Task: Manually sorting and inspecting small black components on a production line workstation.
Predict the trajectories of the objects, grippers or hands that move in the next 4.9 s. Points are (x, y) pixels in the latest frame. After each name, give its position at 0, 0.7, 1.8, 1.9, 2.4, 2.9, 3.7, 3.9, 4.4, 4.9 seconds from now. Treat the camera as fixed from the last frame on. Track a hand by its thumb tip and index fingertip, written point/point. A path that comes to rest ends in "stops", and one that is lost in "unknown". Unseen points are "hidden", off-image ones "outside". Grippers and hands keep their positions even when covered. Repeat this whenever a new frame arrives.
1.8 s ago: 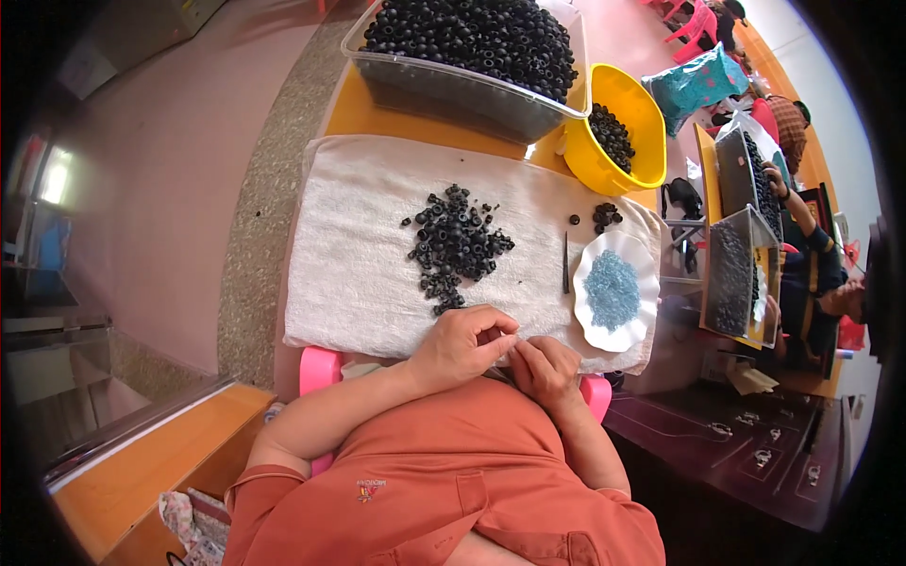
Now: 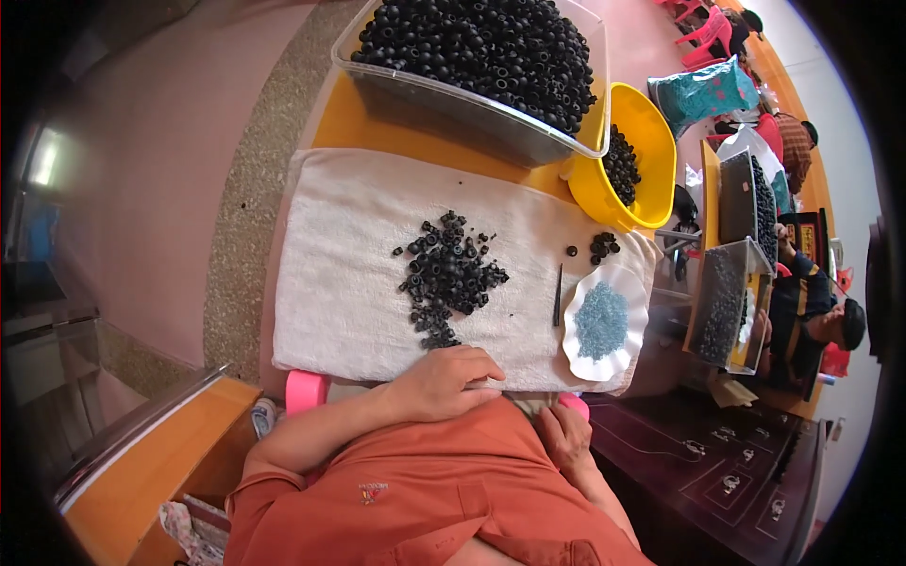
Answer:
clear plastic bin of black components: (474, 74) (474, 74) (474, 74) (474, 74) (474, 74) (474, 74) (474, 74) (474, 74) (497, 56) (492, 59)
left hand: (491, 394)/(496, 378) (486, 400)/(495, 382) (470, 377)/(490, 368) (469, 377)/(489, 368) (467, 380)/(488, 371) (468, 382)/(492, 371) (413, 205)/(413, 184) (418, 159)/(435, 126) (471, 97)/(459, 88) (467, 103)/(457, 92)
right hand: (538, 418)/(540, 408) (536, 430)/(539, 419) (514, 368)/(515, 349) (513, 363)/(513, 344) (500, 376)/(503, 359) (507, 375)/(506, 355) (511, 386)/(511, 359) (482, 398)/(513, 358) (502, 381)/(508, 357) (499, 378)/(506, 353)

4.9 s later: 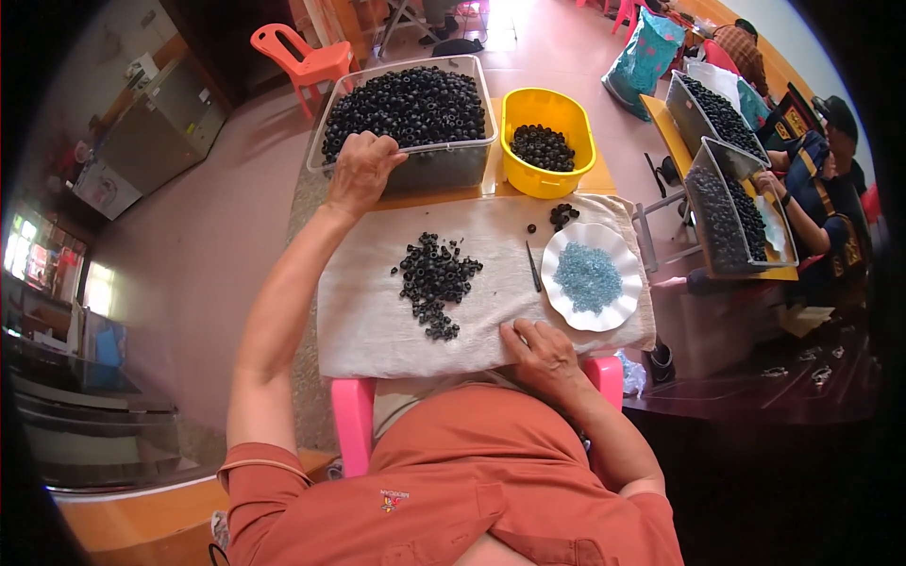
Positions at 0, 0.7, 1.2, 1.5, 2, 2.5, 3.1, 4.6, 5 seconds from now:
clear plastic bin of black components: (405, 123) (400, 134) (400, 138) stops
left hand: (401, 156)/(391, 151) (399, 175)/(389, 171) (400, 175)/(390, 172) (402, 175)/(390, 171) (404, 175)/(393, 171) (386, 206)/(376, 188) (410, 256)/(400, 242) (468, 306)/(471, 301) (477, 318)/(475, 308)
right hand: (513, 355)/(508, 328) (523, 352)/(507, 326) (524, 352)/(509, 326) (524, 346)/(510, 325) (530, 336)/(512, 320) (516, 348)/(511, 322) (468, 286)/(460, 268) (478, 320)/(477, 305) (482, 331)/(476, 310)

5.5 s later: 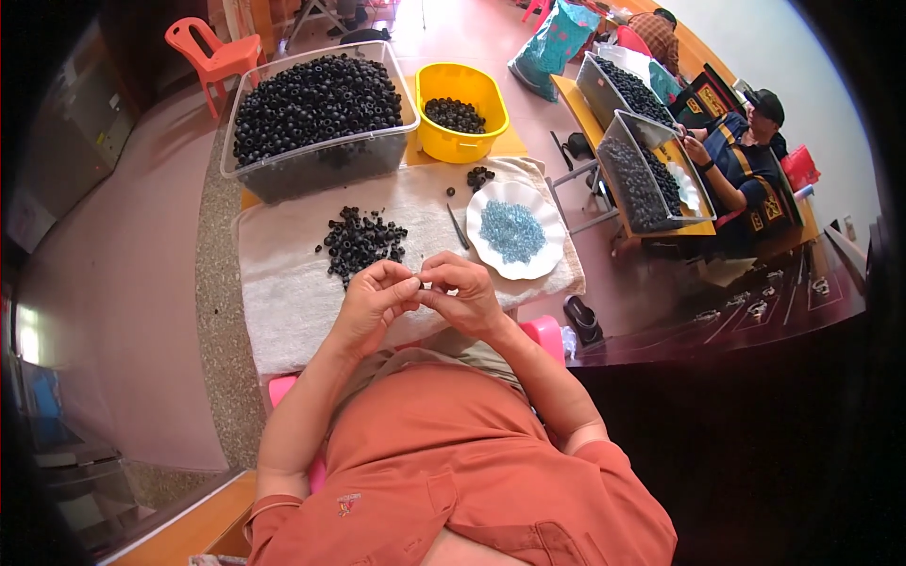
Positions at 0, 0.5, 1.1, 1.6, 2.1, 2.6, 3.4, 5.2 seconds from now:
small black ring component: (422, 284) hidden hidden hidden hidden hidden (506, 264) (511, 256)
right hand: (420, 295)/(419, 279) (498, 277)/(502, 260) (503, 280)/(510, 263) (505, 278)/(508, 265) (508, 276)/(510, 271) (519, 268)/(521, 257) (510, 269)/(508, 260) (518, 255)/(514, 252)

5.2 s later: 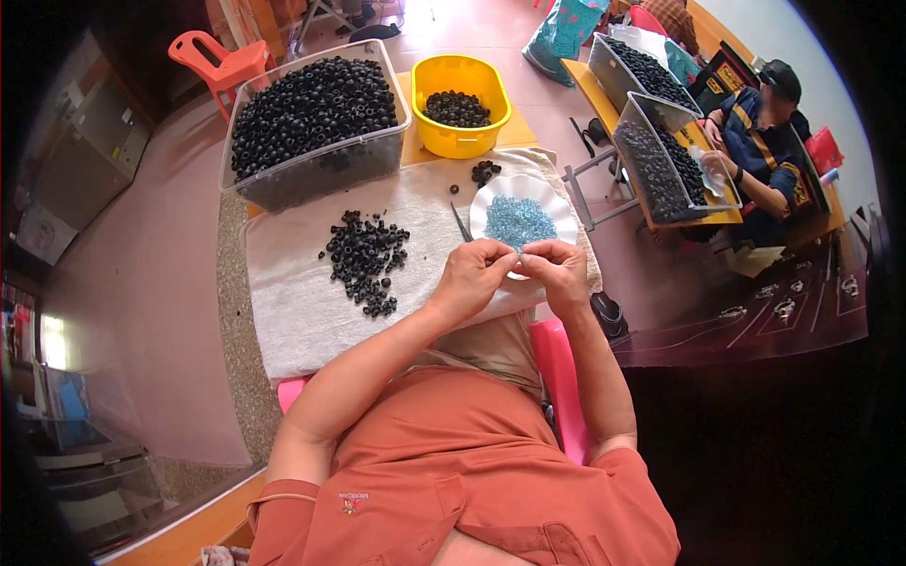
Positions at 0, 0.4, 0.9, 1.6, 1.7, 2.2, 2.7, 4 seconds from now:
left hand: (515, 257)/(517, 261) (514, 259)/(512, 258) (513, 258)/(510, 256) (513, 258)/(510, 260) (512, 259)/(508, 259) (510, 258)/(507, 255) (513, 260)/(509, 259) (505, 253)/(501, 250)

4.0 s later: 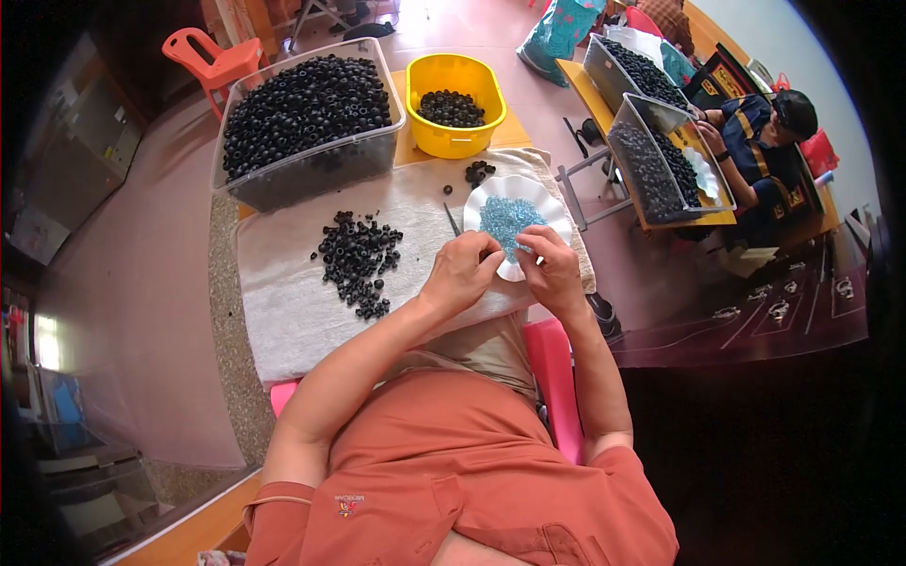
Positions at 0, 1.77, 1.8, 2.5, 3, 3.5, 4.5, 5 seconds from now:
left hand: (499, 254)/(495, 251) (444, 331)/(443, 326) (444, 331)/(443, 326) (439, 328)/(436, 326) (448, 348)/(442, 344) (431, 326)/(430, 323) (444, 374)/(447, 362) (444, 367)/(447, 356)
right hand: (523, 251)/(521, 237) (459, 325)/(457, 323) (458, 324)/(457, 323) (456, 333)/(449, 326) (462, 344)/(461, 338) (446, 334)/(431, 323) (404, 304)/(397, 293) (402, 303)/(397, 293)

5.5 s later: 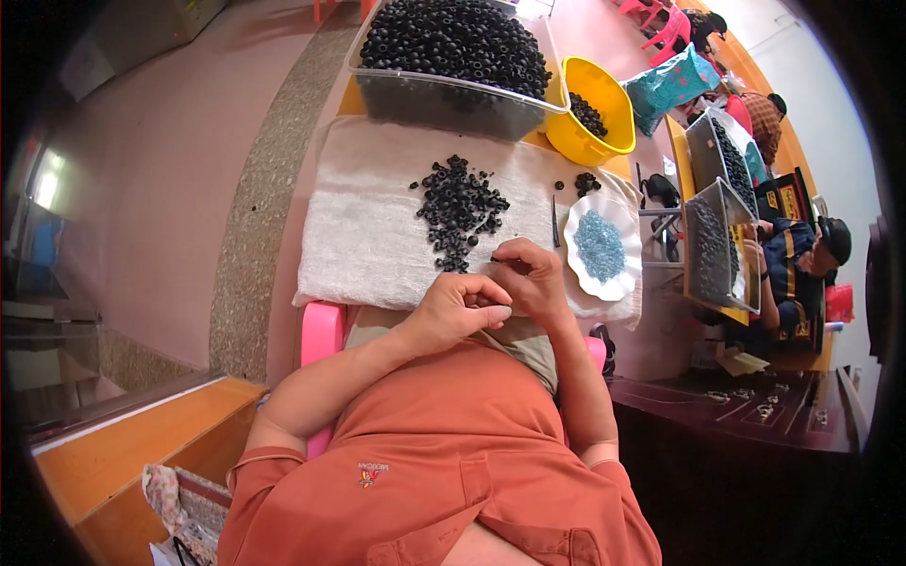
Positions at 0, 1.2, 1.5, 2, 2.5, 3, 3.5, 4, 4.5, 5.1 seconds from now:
small black ring component: (494, 260) (512, 258) (511, 262) (505, 267) (497, 275) (496, 278) (496, 279) stops
right hand: (497, 270)/(498, 259) (515, 262)/(510, 254) (515, 267)/(512, 256) (511, 272)/(510, 264) (503, 281)/(500, 270) (500, 283)/(501, 271) (502, 282)/(501, 270) (499, 285)/(497, 277) (499, 288)/(500, 281) (501, 291)/(503, 285)

